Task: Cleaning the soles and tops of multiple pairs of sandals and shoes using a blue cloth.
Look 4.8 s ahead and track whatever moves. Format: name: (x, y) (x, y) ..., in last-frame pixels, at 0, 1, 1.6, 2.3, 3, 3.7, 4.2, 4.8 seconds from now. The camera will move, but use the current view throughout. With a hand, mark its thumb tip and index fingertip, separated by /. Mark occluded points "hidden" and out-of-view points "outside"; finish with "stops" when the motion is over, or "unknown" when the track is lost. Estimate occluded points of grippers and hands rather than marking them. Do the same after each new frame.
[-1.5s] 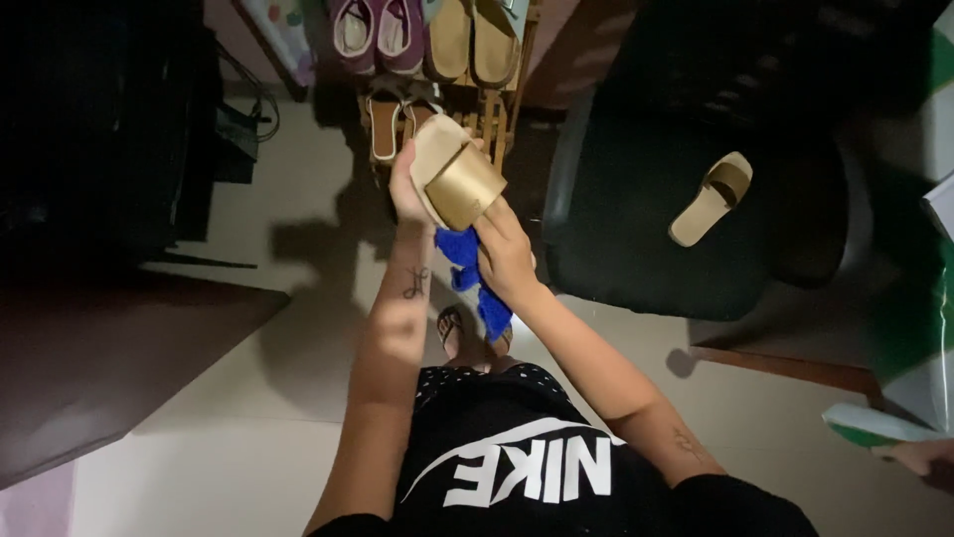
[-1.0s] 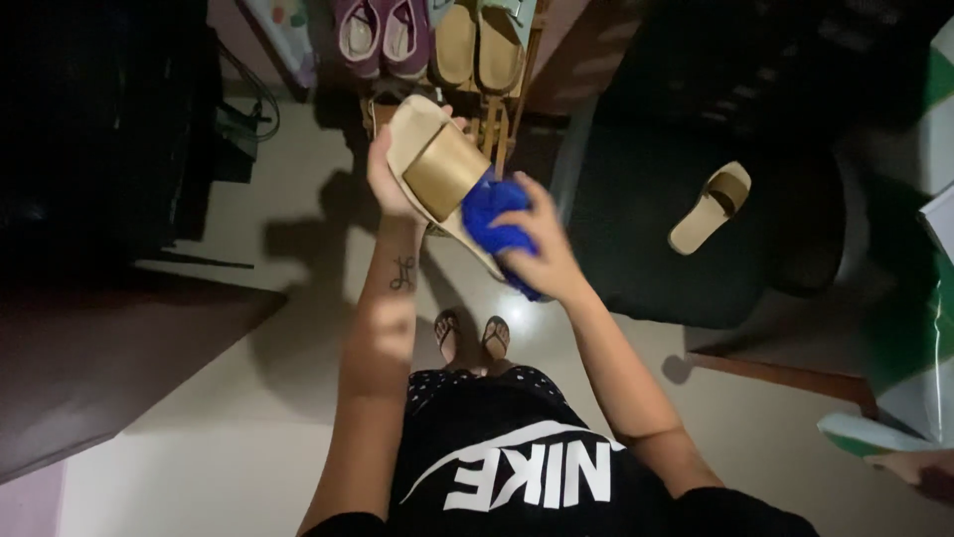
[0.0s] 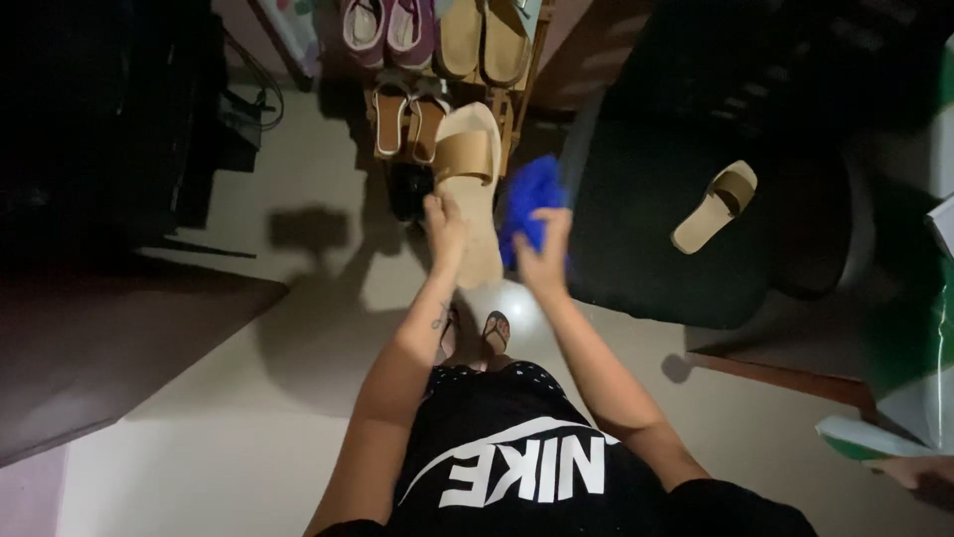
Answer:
beige slide sandal with gold strap: (470, 194) (487, 257) (476, 250) (491, 251) (493, 250) (486, 248) (465, 243) (473, 217)
blue cloth: (532, 204) (530, 185) (533, 186) (548, 167) (512, 196) (536, 190) (540, 203) (551, 215)
left hand: (448, 196)/(448, 198) (479, 244)/(467, 230) (462, 237)/(451, 220) (478, 240)/(468, 220) (486, 236)/(472, 225) (473, 238)/(461, 224) (450, 234)/(439, 221) (455, 215)/(447, 210)
right hand: (524, 234)/(536, 217) (533, 204)/(540, 195) (527, 214)/(534, 195) (558, 163)/(563, 149) (513, 202)/(511, 189) (542, 167)/(545, 147) (564, 194)/(537, 163) (560, 218)/(554, 195)

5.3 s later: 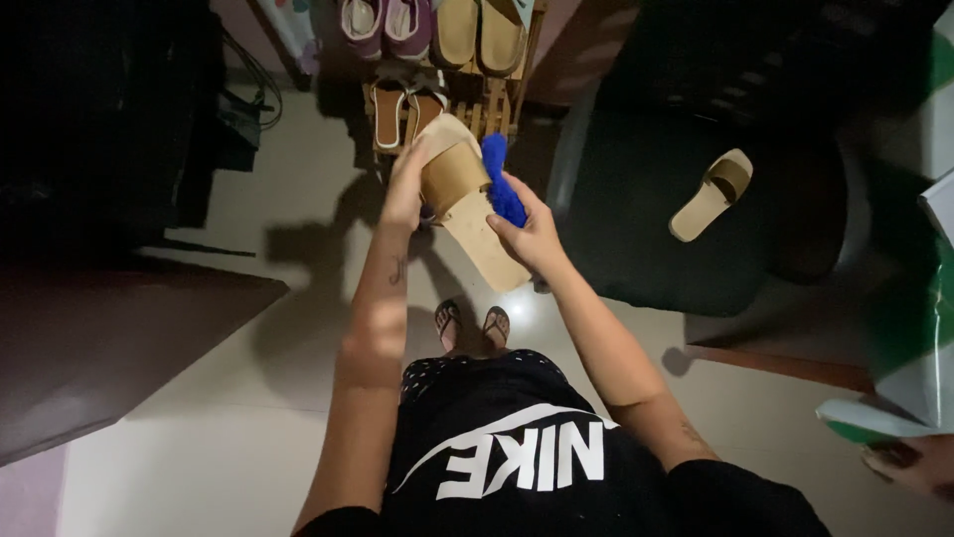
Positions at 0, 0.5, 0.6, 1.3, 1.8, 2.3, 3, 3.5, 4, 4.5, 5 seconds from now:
beige slide sandal with gold strap: (468, 206) (488, 181) (485, 179) (452, 149) (477, 159) (474, 200) (455, 194) (450, 195) (488, 183) (490, 138) (485, 124)
blue cloth: (502, 185) (548, 230) (544, 232) (527, 231) (553, 223) (500, 137) (504, 237) (496, 300) (503, 275) (489, 225) (481, 206)
left hand: (419, 146)/(432, 145) (446, 127)/(453, 133) (443, 124)/(451, 131) (390, 111)/(400, 108) (414, 115)/(420, 106) (442, 139)/(443, 123) (397, 144)/(404, 140) (402, 165)/(396, 162) (480, 247)/(482, 243) (441, 270)/(443, 264) (428, 293)/(428, 290)
right hand: (494, 215)/(506, 173) (490, 216)/(488, 189) (485, 224)/(477, 199) (488, 248)/(483, 237) (514, 218)/(504, 182) (521, 182)/(513, 128) (518, 210)/(511, 203) (489, 262)/(487, 246) (503, 240)/(503, 230) (494, 189)/(497, 182) (493, 170)/(496, 168)

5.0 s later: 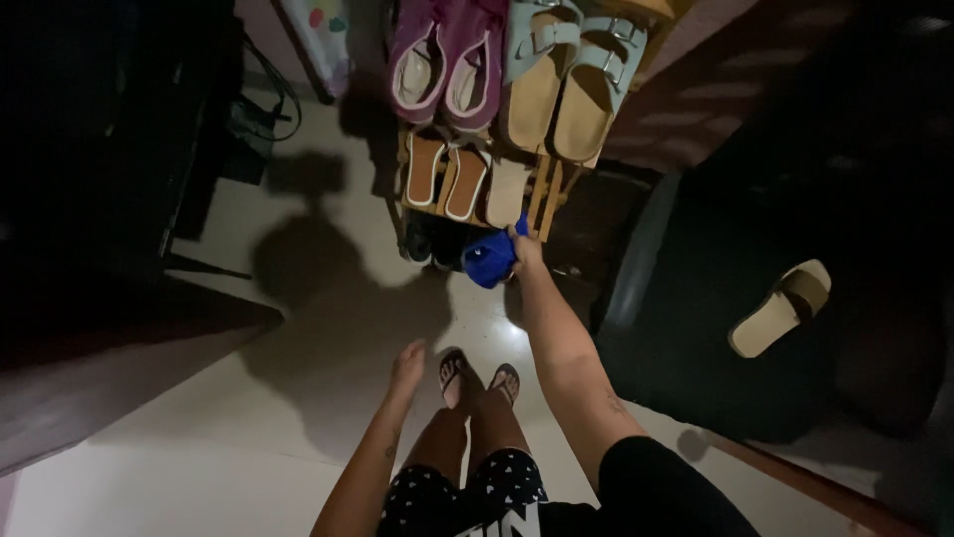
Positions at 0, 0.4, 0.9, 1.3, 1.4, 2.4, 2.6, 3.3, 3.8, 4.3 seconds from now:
beige slide sandal with gold strap: (507, 188) (479, 211) stops
beige slide sandal with gold strap: (780, 309) (780, 309) (780, 309) (780, 309) (758, 324) (777, 376) (708, 398) (453, 440) (418, 438) (420, 458)
blue cloth: (490, 257) (502, 299) (562, 356) (644, 418) (652, 432) (726, 404) (704, 320) (486, 285) (505, 313) (502, 300)
left hand: (420, 343)/(421, 337) (465, 315)/(464, 296) (540, 349)/(548, 338) (624, 341)/(628, 324) (644, 336)/(639, 317) (637, 346)/(642, 331) (593, 356)/(596, 337) (464, 286)/(489, 282) (427, 272)/(477, 282) (458, 290)/(495, 292)
right hand: (509, 223)/(512, 220) (519, 271)/(520, 261) (578, 353)/(602, 331) (645, 410)/(664, 397) (659, 420)/(673, 411) (721, 404)/(746, 409) (685, 351)/(737, 344) (511, 327)/(507, 297) (495, 336)/(515, 320) (507, 291)/(519, 289)

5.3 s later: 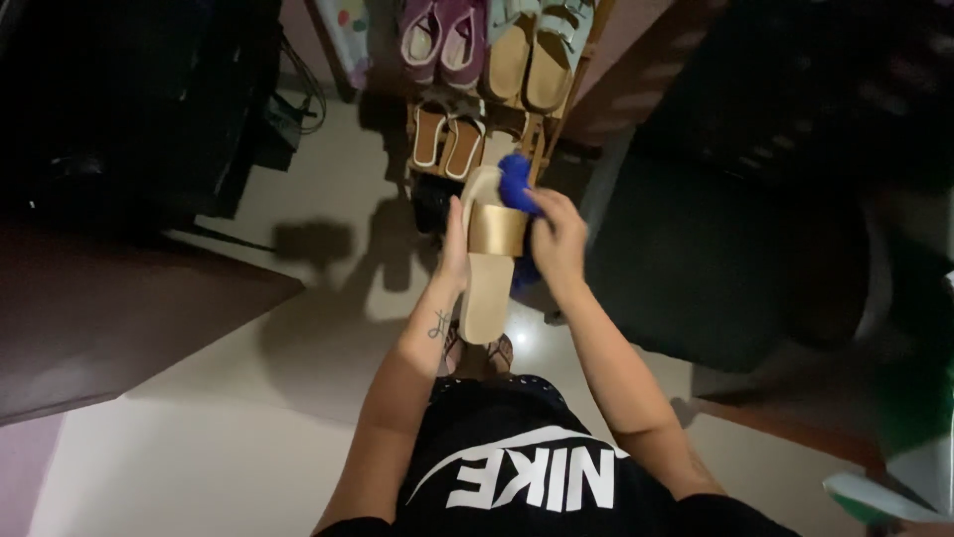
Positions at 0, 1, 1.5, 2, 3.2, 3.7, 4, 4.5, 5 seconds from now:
beige slide sandal with gold strap: (489, 257) (473, 207) (482, 192) (426, 167) (459, 193) (492, 237) (460, 206) (463, 221) (427, 170)
blue cloth: (520, 197) (487, 232) (501, 293) (517, 275) (528, 219) (522, 183) (489, 234) (484, 186) (478, 228)
left hand: (444, 195)/(484, 191) (416, 180)/(446, 163) (430, 167)/(460, 150) (357, 138)/(403, 109) (452, 169)/(439, 131) (498, 207)/(505, 176) (466, 155)/(467, 144) (467, 165)/(469, 152) (394, 130)/(385, 109)
right hand: (543, 214)/(532, 189) (484, 246)/(471, 220) (496, 223)/(486, 199) (538, 232)/(526, 210) (540, 197)/(536, 189) (523, 155)/(534, 132) (501, 236)/(509, 207) (490, 168)/(502, 146) (495, 247)/(503, 228)

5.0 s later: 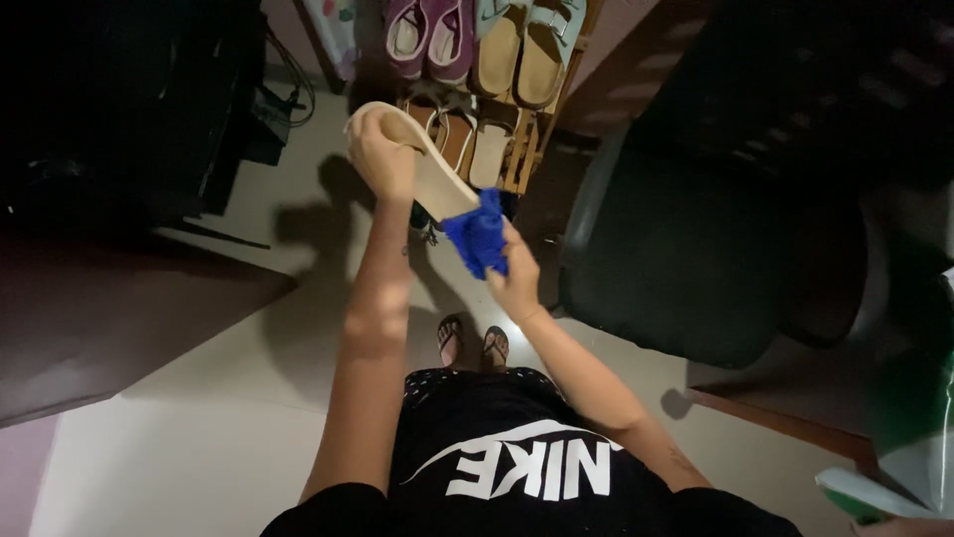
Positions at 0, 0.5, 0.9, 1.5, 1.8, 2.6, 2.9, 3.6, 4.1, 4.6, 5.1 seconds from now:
beige slide sandal with gold strap: (489, 151) (489, 151) (489, 151) (489, 151) (489, 151) (489, 151) (489, 151) (489, 151) (489, 151) (554, 177) (540, 178)
beige slide sandal with gold strap: (426, 176) (477, 226) (502, 210) (493, 187) (463, 164) (448, 190) (416, 196) (489, 215) (567, 211) (570, 199) (560, 199)
blue cloth: (479, 234) (470, 113) (526, 129) (549, 107) (476, 185) (492, 257) (485, 304) (525, 304) (574, 293) (571, 272) (560, 264)
left hand: (393, 136)/(384, 115) (499, 179)/(504, 169) (497, 192)/(499, 154) (482, 198)/(479, 196) (454, 179)/(459, 175) (436, 203)/(440, 197) (418, 212)/(417, 205) (476, 221)/(468, 219) (517, 210)/(516, 211) (525, 161)/(536, 161) (511, 150)/(522, 145)
right hand: (496, 254)/(504, 234) (498, 128)/(505, 104) (546, 143)/(546, 124) (557, 133)/(569, 123) (469, 211)/(482, 197) (500, 241)/(500, 228) (502, 269)/(492, 265) (510, 265)/(512, 264) (570, 252)/(576, 252) (578, 231)/(578, 232) (567, 223)/(567, 223)

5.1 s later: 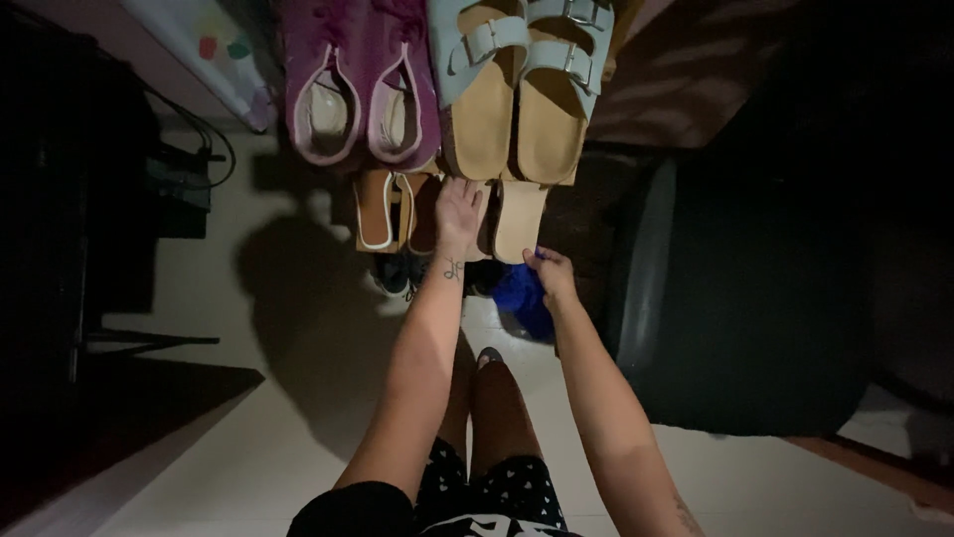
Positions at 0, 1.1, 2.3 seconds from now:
beige slide sandal with gold strap: (473, 222) (441, 200) (441, 200)
beige slide sandal with gold strap: (519, 215) (502, 206) (468, 201)
blue cloth: (523, 298) (517, 257) (606, 356)
left hand: (448, 175)/(463, 164) (483, 263)/(486, 231) (398, 332)/(397, 342)
right hand: (524, 251)/(527, 248) (505, 264)/(511, 232) (594, 349)/(618, 337)

